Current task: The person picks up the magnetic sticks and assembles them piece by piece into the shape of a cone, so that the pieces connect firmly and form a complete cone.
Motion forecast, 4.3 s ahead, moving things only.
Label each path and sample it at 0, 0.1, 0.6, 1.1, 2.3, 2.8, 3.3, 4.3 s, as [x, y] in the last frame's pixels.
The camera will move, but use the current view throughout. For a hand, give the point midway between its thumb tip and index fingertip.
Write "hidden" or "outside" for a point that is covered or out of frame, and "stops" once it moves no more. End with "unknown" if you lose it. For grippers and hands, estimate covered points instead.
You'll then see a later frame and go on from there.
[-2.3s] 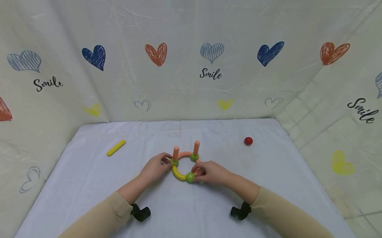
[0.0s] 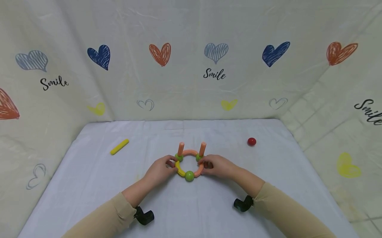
straight yellow magnetic stick: [119, 147] [119, 147] [119, 147] [119, 147] [119, 147] [121, 145] [122, 145] [141, 153]
left hand: [183, 166] [182, 166] [178, 163] [159, 154] [128, 143] [128, 142] [129, 143] [149, 151]

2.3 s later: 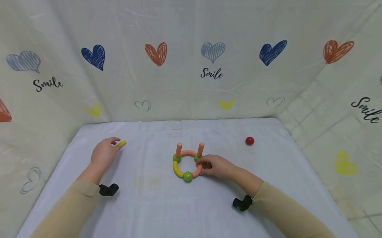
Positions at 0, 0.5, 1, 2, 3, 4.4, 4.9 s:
straight yellow magnetic stick: [118, 147] [118, 146] [119, 146] [139, 154] [170, 166] [189, 167] [189, 167]
left hand: [125, 144] [125, 144] [126, 144] [147, 152] [178, 164] [196, 163] [192, 162]

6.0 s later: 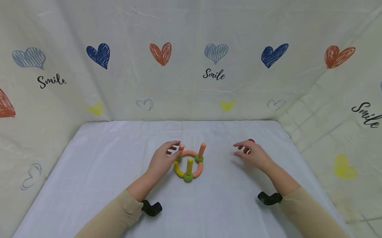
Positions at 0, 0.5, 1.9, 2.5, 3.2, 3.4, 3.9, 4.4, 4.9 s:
red magnetic ball: [251, 141] [251, 141] [252, 146] [254, 148] [255, 149] [253, 149] [243, 146] [228, 141] [212, 139]
right hand: [240, 151] [257, 141] [256, 146] [257, 148] [258, 149] [257, 149] [248, 146] [231, 141] [215, 139]

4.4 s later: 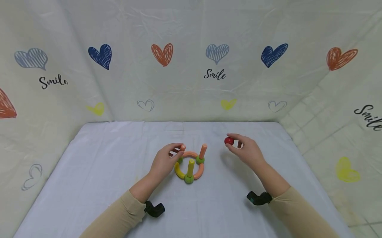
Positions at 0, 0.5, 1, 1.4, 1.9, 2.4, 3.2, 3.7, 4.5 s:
red magnetic ball: [229, 141] [213, 139] [207, 140] [204, 141] [199, 143] [193, 144] [192, 145] [192, 144] hidden
right hand: [232, 141] [217, 140] [210, 141] [208, 143] [202, 144] [196, 145] stops

